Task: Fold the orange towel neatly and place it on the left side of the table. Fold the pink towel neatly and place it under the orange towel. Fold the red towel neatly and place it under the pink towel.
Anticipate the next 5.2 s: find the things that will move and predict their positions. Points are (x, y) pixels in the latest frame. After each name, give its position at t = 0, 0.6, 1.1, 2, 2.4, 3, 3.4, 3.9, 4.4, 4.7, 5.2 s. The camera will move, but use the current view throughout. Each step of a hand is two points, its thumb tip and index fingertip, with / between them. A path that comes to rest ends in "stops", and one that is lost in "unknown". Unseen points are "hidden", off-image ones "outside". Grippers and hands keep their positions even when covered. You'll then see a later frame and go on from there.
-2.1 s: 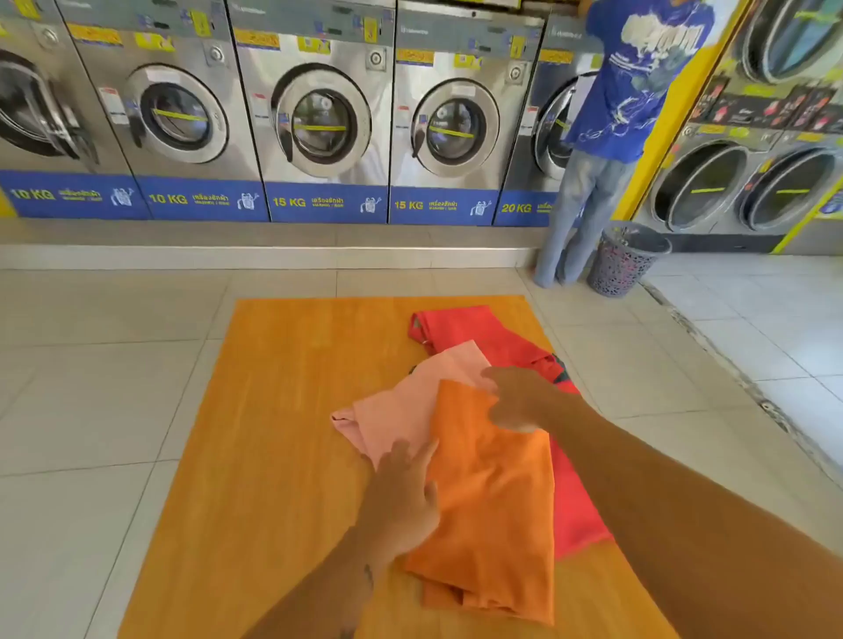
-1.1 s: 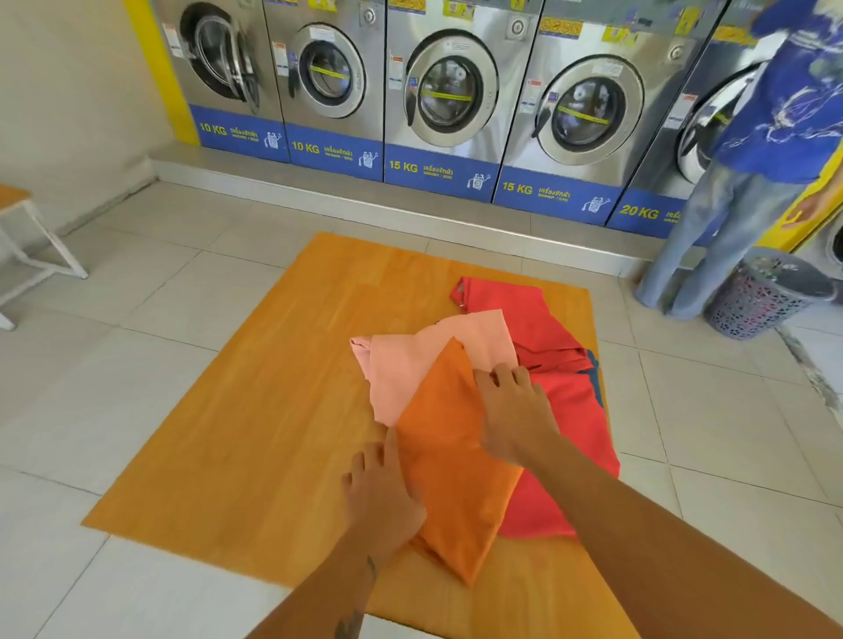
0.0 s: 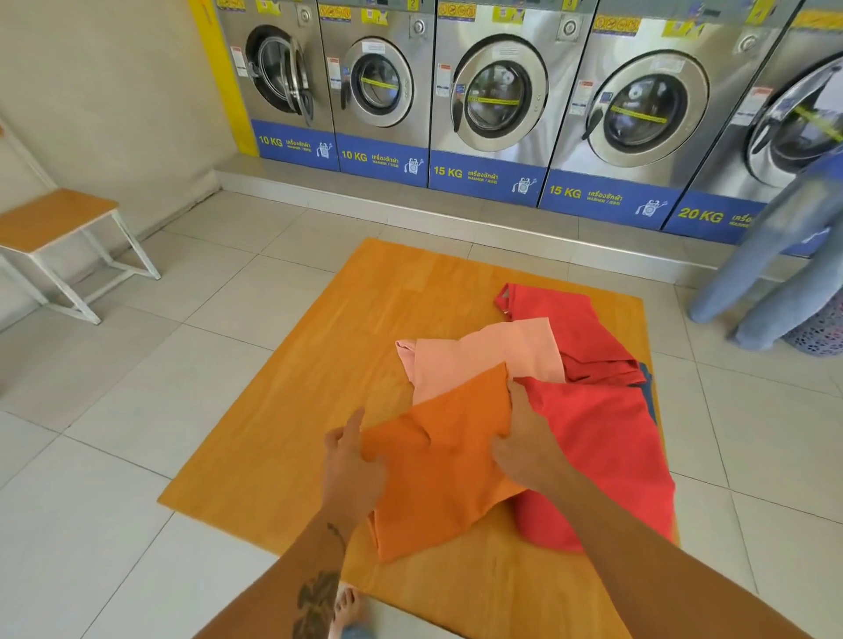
folded orange towel: (439, 461) (437, 448) (387, 322) (407, 264) stops
folded pink towel: (477, 356) (477, 356) (477, 356) (477, 356) (477, 356) (459, 368) (450, 368) (377, 319) stops
left hand: (378, 456)/(365, 407) (368, 444)/(385, 402) (332, 310)/(350, 282) (365, 263)/(376, 244) (362, 254)/(371, 242) (436, 356)/(453, 327) (407, 341)/(421, 314) (349, 279)/(362, 264) (354, 306)/(364, 298) (376, 305)/(384, 287) (552, 412)/(557, 375)
right hand: (495, 438)/(504, 376) (502, 435)/(473, 403) (447, 325)/(435, 300) (446, 278)/(448, 270) (452, 287)/(454, 270) (514, 355)/(505, 324) (507, 350)/(491, 318) (428, 323)/(437, 297) (386, 329)/(395, 306) (435, 338)/(438, 314) (609, 438)/(645, 397)

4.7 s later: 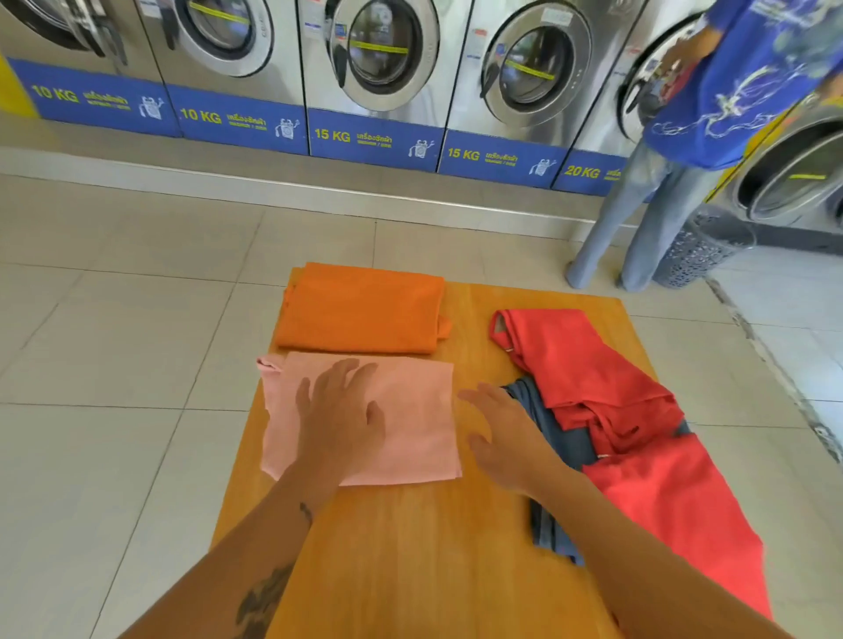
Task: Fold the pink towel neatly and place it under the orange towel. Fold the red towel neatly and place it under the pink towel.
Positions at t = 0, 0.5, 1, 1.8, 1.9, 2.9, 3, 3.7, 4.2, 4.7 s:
plain red folded towel: (685, 520) (702, 570) (698, 588) (512, 601) (452, 609) (372, 601) (372, 596) (381, 546) stops
red towel with white trim: (589, 375) (589, 375) (589, 375) (589, 375) (589, 375) (589, 375) (589, 375) (589, 375) (586, 375) (575, 361)
left hand: (372, 399)/(372, 364) (655, 514)/(636, 454) (628, 523)/(613, 465) (438, 543)/(427, 494) (376, 558)/(365, 508) (314, 595)/(286, 526) (320, 602)/(286, 533) (459, 491)/(459, 433) (640, 468)/(618, 385) (607, 404)/(608, 384)
right hand: (473, 434)/(460, 392) (704, 515)/(717, 451) (703, 546)/(690, 459) (534, 540)/(509, 463) (480, 538)/(439, 468) (411, 589)/(408, 490) (418, 568)/(401, 481) (607, 498)/(597, 449) (686, 426)/(688, 399) (642, 375)/(646, 372)

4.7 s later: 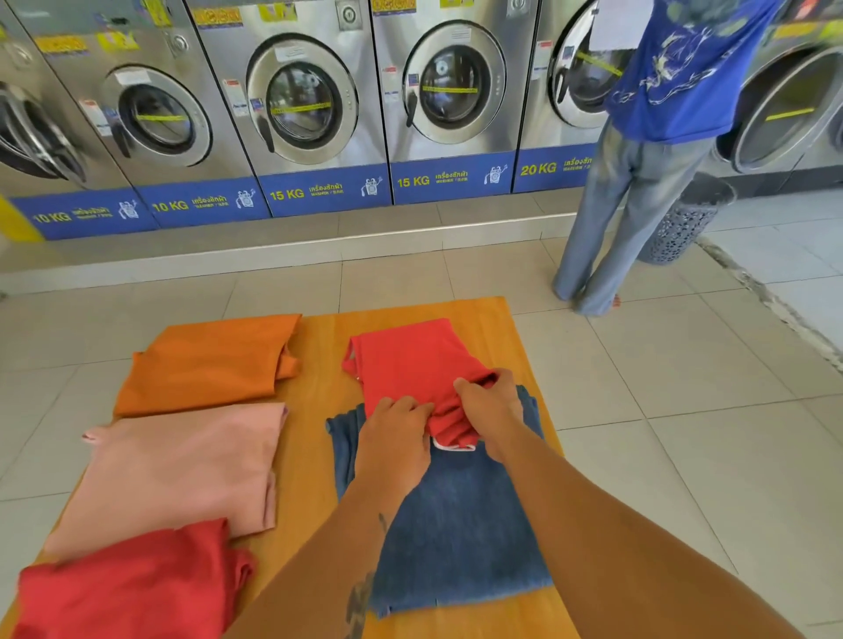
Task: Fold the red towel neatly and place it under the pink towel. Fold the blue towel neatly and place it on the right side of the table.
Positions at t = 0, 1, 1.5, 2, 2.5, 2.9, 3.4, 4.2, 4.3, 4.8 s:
red towel with white trim: (421, 375) (119, 543) outside outside outside stops
folded blue denim towel: (448, 507) (448, 507) (448, 507) (448, 507) (448, 507) (448, 507) (457, 498) (436, 366) stops
left hand: (425, 420)/(435, 396) (59, 509)/(47, 425) outside outside outside (305, 563)/(327, 515) (398, 551)/(365, 493) (387, 387)/(369, 355) (387, 387)/(369, 355) (233, 450)/(248, 418)
right hand: (461, 381)/(480, 375) (137, 490)/outside outside outside outside/(181, 622) (486, 574)/(487, 498) (526, 523)/(528, 460) (481, 382)/(484, 348) (480, 384)/(485, 350) (442, 439)/(430, 397)

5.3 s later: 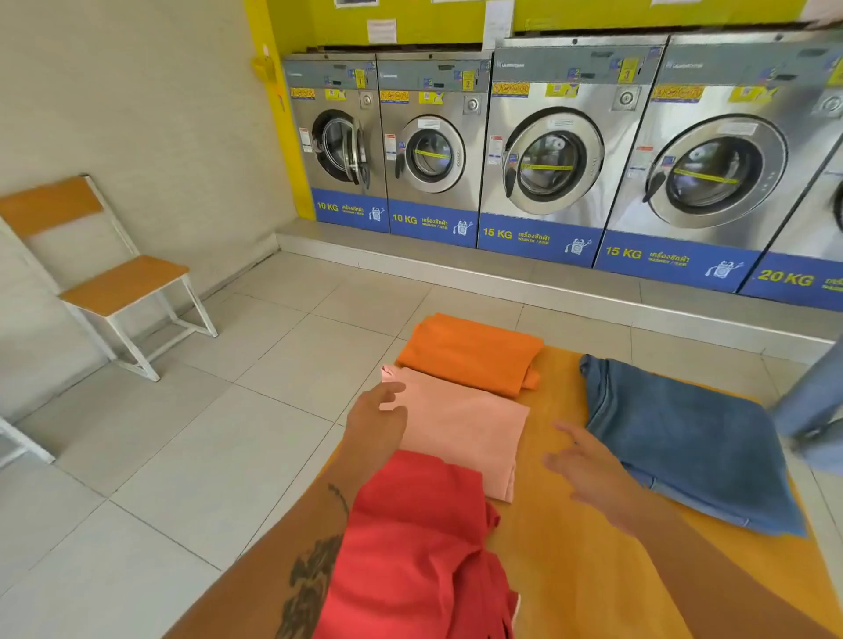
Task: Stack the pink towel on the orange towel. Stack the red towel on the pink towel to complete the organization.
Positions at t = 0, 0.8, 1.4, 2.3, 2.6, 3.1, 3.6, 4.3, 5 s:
folded pink towel: (458, 428) (442, 416) (477, 339) (483, 350) stops
plain red folded towel: (424, 491) (424, 491) (424, 491) (424, 491) (407, 496) (440, 453) (427, 442) stops
red towel with white trim: (411, 586) (411, 586) (411, 586) (411, 586) (411, 586) (393, 559) (382, 549) (381, 538) (386, 511)
left hand: (397, 409)/(404, 384) (404, 403)/(412, 372) (435, 323)/(442, 301) (378, 431)/(391, 412) (381, 481)/(400, 452) (406, 439)/(408, 403) (376, 490)/(383, 460) (373, 500)/(383, 467) (370, 474)/(370, 434)
right hand: (541, 460)/(549, 425) (471, 422)/(471, 388) (506, 338)/(509, 316) (470, 470)/(486, 448) (432, 508)/(444, 472) (484, 470)/(519, 434) (464, 510)/(476, 489) (465, 544)/(478, 511) (482, 523)/(464, 455)

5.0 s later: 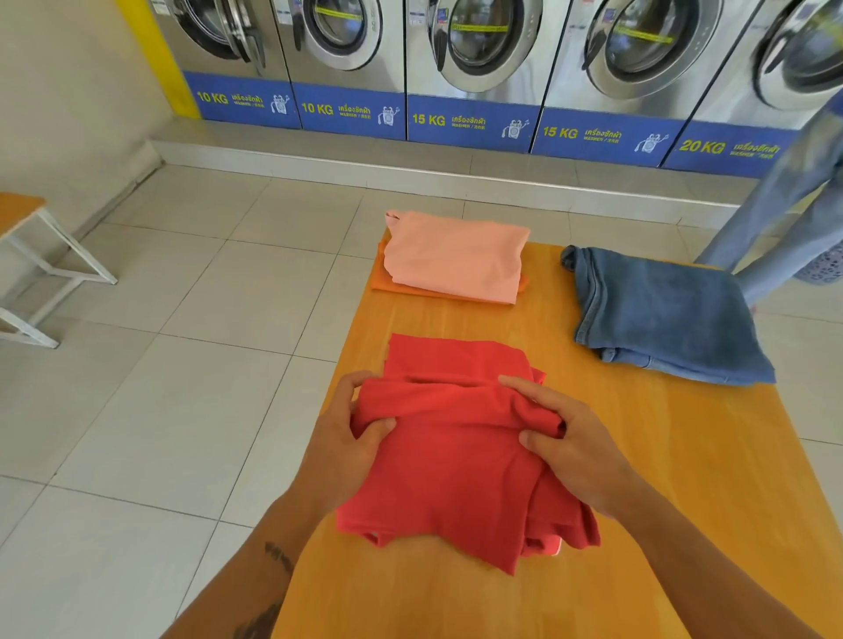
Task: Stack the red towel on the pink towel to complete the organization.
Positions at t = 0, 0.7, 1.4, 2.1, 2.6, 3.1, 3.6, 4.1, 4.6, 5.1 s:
folded pink towel: (456, 257) (456, 257) (456, 257) (456, 257) (456, 257) (456, 257) (456, 257) (456, 257) (450, 309) (451, 306)
plain red folded towel: (461, 361) (461, 361) (461, 361) (449, 383) (449, 283) (452, 214) (459, 223) (459, 225) (453, 217) (450, 213)
red towel with white trim: (461, 468) (464, 264) (449, 225) (446, 220) (446, 220) (446, 220) (446, 220) (446, 220) (439, 228) (433, 219)
left hand: (391, 415)/(382, 373) (410, 236)/(429, 216) (420, 241)/(419, 223) (428, 374)/(419, 332) (429, 288)/(423, 243) (412, 213)/(413, 195) (442, 218)/(441, 206) (440, 221)/(433, 207) (415, 217)/(412, 223) (404, 201)/(406, 214)
right hand: (525, 439)/(498, 376) (540, 263)/(511, 235) (479, 252)/(482, 233) (485, 376)/(497, 346) (489, 293)/(498, 251) (492, 227)/(507, 202) (477, 219)/(487, 214) (485, 216)/(501, 219) (511, 242)/(510, 242) (518, 220)/(516, 227)

